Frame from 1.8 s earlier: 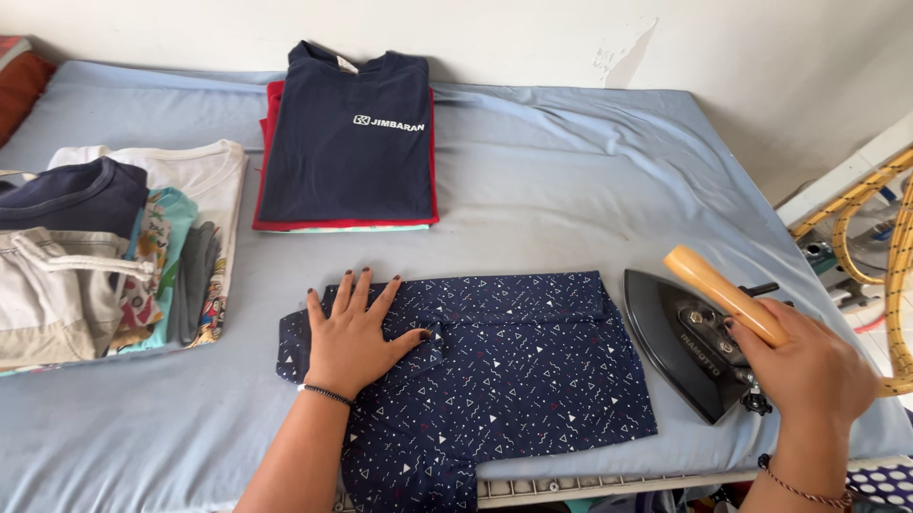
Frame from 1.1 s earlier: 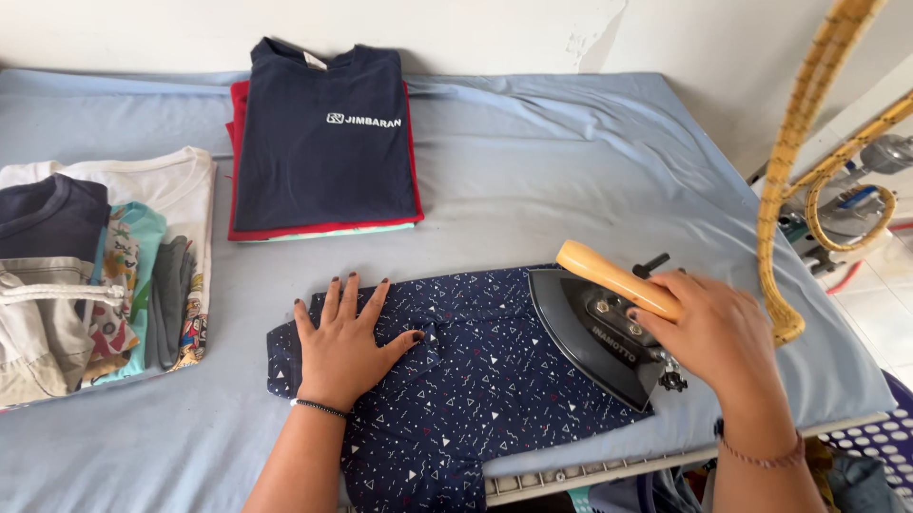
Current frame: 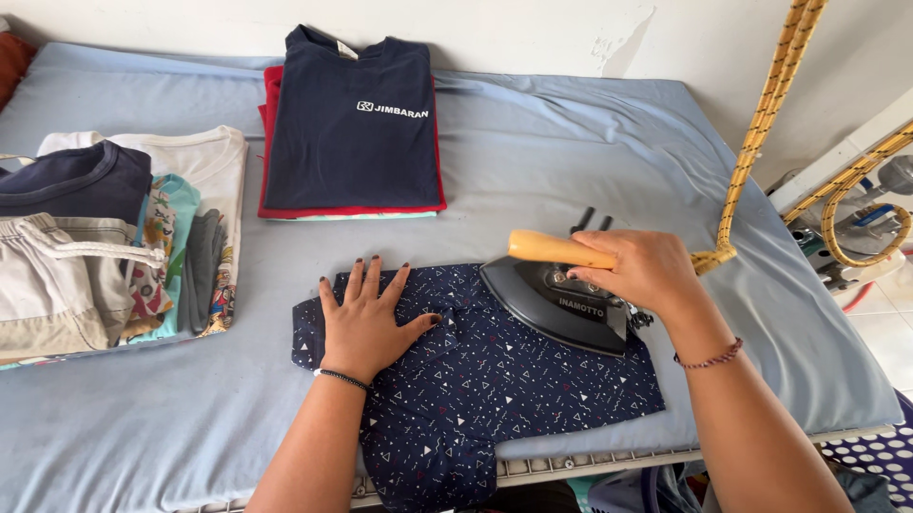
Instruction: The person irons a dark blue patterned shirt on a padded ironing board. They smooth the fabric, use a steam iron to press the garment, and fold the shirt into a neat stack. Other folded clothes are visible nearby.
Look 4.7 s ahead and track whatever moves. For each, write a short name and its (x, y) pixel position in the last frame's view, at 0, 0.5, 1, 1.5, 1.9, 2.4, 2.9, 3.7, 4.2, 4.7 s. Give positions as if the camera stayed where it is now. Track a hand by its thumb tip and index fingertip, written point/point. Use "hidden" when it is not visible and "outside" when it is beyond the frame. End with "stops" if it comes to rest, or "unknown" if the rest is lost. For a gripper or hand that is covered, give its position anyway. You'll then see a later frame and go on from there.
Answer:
black steam iron with wooden handle: (564, 289) (527, 285) (498, 278) (435, 267) (431, 283) (458, 325) (423, 290) (434, 295) (515, 316) (539, 289)
left hand: (437, 320)/(405, 267) (436, 318)/(399, 264) (364, 281)/(346, 265) (335, 269)/(336, 271) (334, 270)/(336, 272) (337, 271)/(340, 272) (336, 269)/(339, 271) (378, 269)/(356, 226) (402, 299)/(397, 250) (418, 315)/(411, 274)
right hand: (574, 275)/(579, 239) (534, 271)/(532, 234) (509, 263)/(505, 228) (440, 251)/(435, 219) (435, 271)/(424, 234) (466, 313)/(458, 281) (423, 272)/(425, 238) (431, 273)/(436, 241) (524, 299)/(527, 263) (547, 265)/(557, 231)

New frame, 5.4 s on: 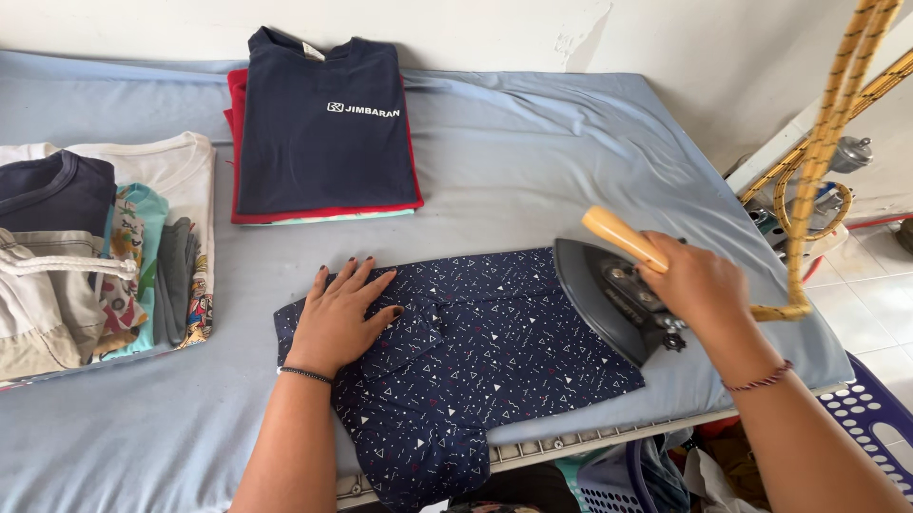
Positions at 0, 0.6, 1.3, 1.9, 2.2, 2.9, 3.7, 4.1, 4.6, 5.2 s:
black steam iron with wooden handle: (619, 289) (671, 312) stops
left hand: (399, 312)/(392, 273) (361, 322)/(381, 305) (360, 287)/(354, 288) (357, 296)/(352, 269) (358, 297)/(357, 269) (410, 269)/(406, 271) (408, 256)/(389, 260) (406, 256)/(388, 253) (396, 272)/(395, 259) (370, 321)/(356, 282)
right hand: (639, 271)/(646, 234) (508, 327)/(484, 314) (397, 289)/(394, 258) (413, 272)/(421, 258) (414, 267)/(430, 262) (432, 312)/(440, 298) (430, 292)/(440, 288) (426, 263)/(440, 267) (422, 291)/(409, 288) (580, 295)/(573, 252)

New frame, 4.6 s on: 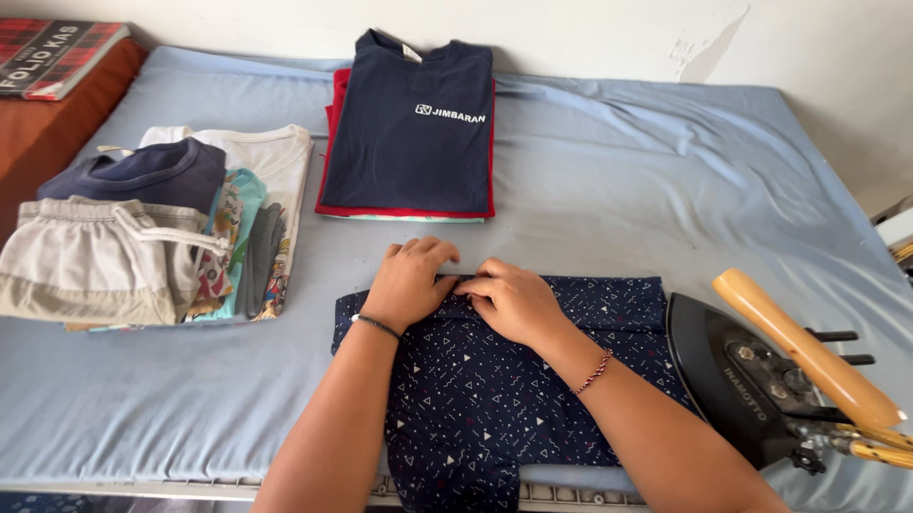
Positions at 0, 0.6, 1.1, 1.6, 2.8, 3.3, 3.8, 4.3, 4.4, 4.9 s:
black steam iron with wooden handle: (750, 372) (750, 372) (739, 361) (588, 335) (445, 328) (465, 340) (465, 311) (527, 365) (546, 374) (551, 331)
left hand: (450, 279)/(451, 266) (419, 323)/(412, 283) (413, 324)/(407, 277) (403, 311)/(403, 269) (400, 316)/(388, 248) (396, 313)/(416, 281) stops
right hand: (472, 301)/(459, 296) (636, 332)/(633, 285) (788, 360)/(801, 306) (637, 327)/(633, 272) (479, 314)/(454, 262) (494, 328)/(467, 267) (491, 295)/(475, 243) (565, 360)/(545, 294) (587, 371)/(568, 303) (580, 318)/(565, 264)

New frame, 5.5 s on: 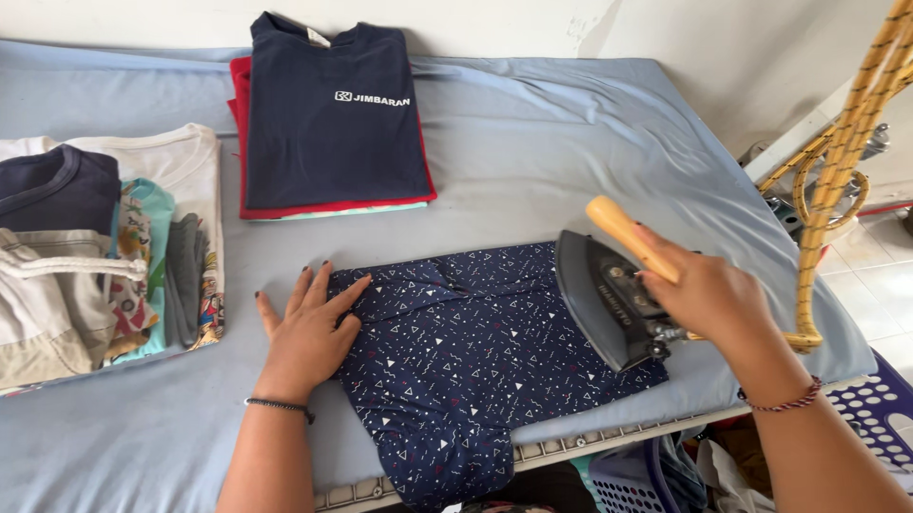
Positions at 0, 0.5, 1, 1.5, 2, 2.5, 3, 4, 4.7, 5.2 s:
black steam iron with wooden handle: (618, 292) (615, 304) (574, 300) (531, 291) (517, 291) (569, 294) (619, 303) (517, 282) (598, 278) (711, 322)
right hand: (643, 280)/(640, 228) (652, 297)/(640, 245) (600, 290)/(576, 241) (563, 280)/(534, 234) (540, 280)/(506, 239) (597, 282)/(579, 233) (653, 298)/(642, 242) (536, 267)/(507, 229) (628, 266)/(614, 214) (741, 314)/(740, 258)

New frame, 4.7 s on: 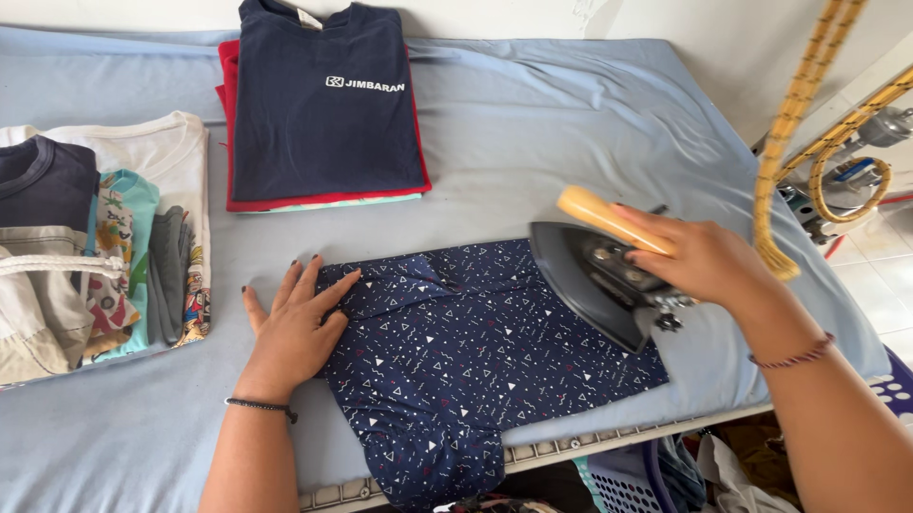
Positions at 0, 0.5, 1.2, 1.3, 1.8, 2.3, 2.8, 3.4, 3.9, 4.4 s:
black steam iron with wooden handle: (601, 274) (718, 320) (751, 332) stops
dark blue patterned shirt: (471, 351) (471, 351) (472, 355) (471, 357) (468, 341) (460, 317) (456, 316) (461, 319) (470, 322) (470, 322)
left hand: (339, 315)/(357, 275) (335, 321)/(348, 278) outside/(407, 483) (384, 508)/(412, 483) (369, 435)/(384, 419) (369, 343)/(351, 326) (367, 339)/(349, 322) (376, 347)/(357, 324) (474, 368)/(477, 338) (464, 384)/(457, 347)
right hand: (632, 261)/(618, 206) (752, 313)/(753, 253) (668, 391)/(653, 368) (669, 389)/(653, 370) (657, 325)/(649, 312) (607, 287)/(617, 284) (604, 282)/(622, 278) (606, 284)/(627, 281) (494, 432)/(491, 355) (600, 359)/(578, 326)

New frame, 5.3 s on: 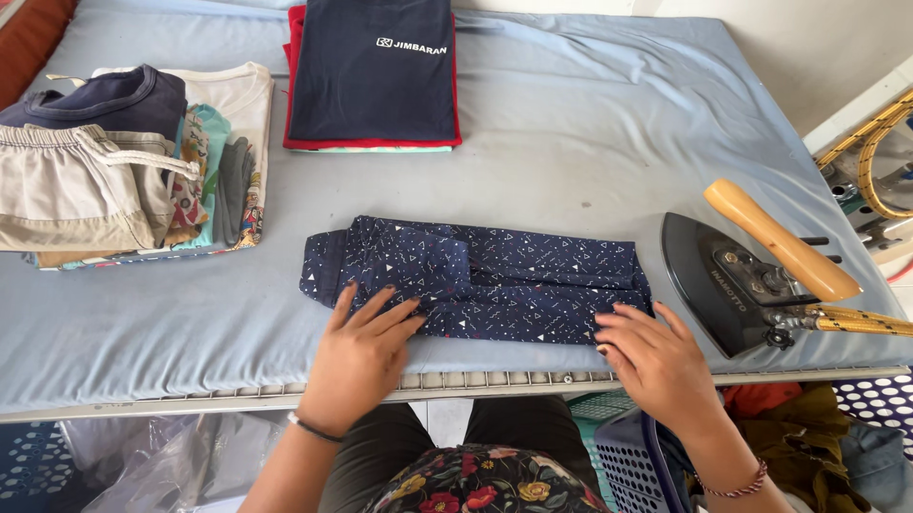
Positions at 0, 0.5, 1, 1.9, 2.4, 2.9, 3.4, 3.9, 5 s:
black steam iron with wooden handle: (739, 274) (739, 274) (739, 274) (735, 281) (768, 311) (604, 331) (551, 314) (560, 317) (578, 334)
left hand: (398, 342)/(418, 320) (464, 330)/(466, 309) (472, 328)/(471, 294) (462, 321)/(471, 287) (463, 321)/(471, 285) (463, 322)/(469, 283) (459, 322)/(462, 277) (460, 323)/(457, 274) (459, 326)/(453, 275)
right hand: (606, 346)/(603, 341) (504, 367)/(493, 313) (592, 354)/(608, 300) (771, 269)/(793, 232) (821, 321)/(844, 291) (625, 340)/(618, 284) (569, 322)/(556, 271) (580, 323)/(560, 272) (596, 340)/(587, 284)

